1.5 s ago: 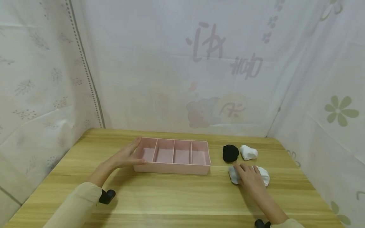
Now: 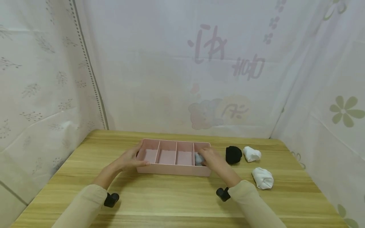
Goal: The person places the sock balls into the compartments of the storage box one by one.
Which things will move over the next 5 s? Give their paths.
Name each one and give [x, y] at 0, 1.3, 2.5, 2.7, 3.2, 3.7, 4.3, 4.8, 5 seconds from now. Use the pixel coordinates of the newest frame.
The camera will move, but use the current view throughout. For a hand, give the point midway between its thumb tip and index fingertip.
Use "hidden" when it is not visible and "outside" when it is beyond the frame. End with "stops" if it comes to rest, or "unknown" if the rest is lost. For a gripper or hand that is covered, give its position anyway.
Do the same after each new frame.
larger white sock ball: [263, 178] [261, 177] [194, 150] [187, 153] [183, 158] [184, 158] stops
right hand: [196, 160] [258, 176] [192, 149] [184, 150] [177, 156] [178, 156] [225, 149] [230, 155] [230, 154]

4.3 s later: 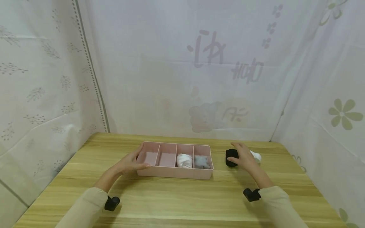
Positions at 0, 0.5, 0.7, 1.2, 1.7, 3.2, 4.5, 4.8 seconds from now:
black sock ball: [232, 158] [232, 158] [232, 158] [231, 159] [221, 149] [164, 159] [166, 162] [166, 162]
right hand: [225, 151] [230, 158] [230, 157] [228, 159] [218, 150] [160, 159] [182, 148] [214, 147]

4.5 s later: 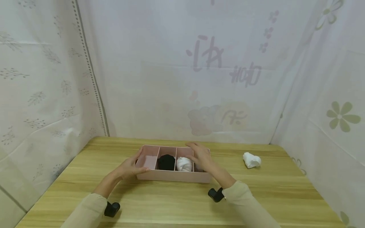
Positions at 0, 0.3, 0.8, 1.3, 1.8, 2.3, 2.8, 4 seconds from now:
smaller white sock ball: [252, 160] [252, 160] [249, 159] [248, 160] [244, 157] [208, 147] [167, 147] [149, 158]
right hand: [182, 151] [214, 149] [245, 158] [248, 162] [245, 157] [208, 148] [166, 147] [144, 156]

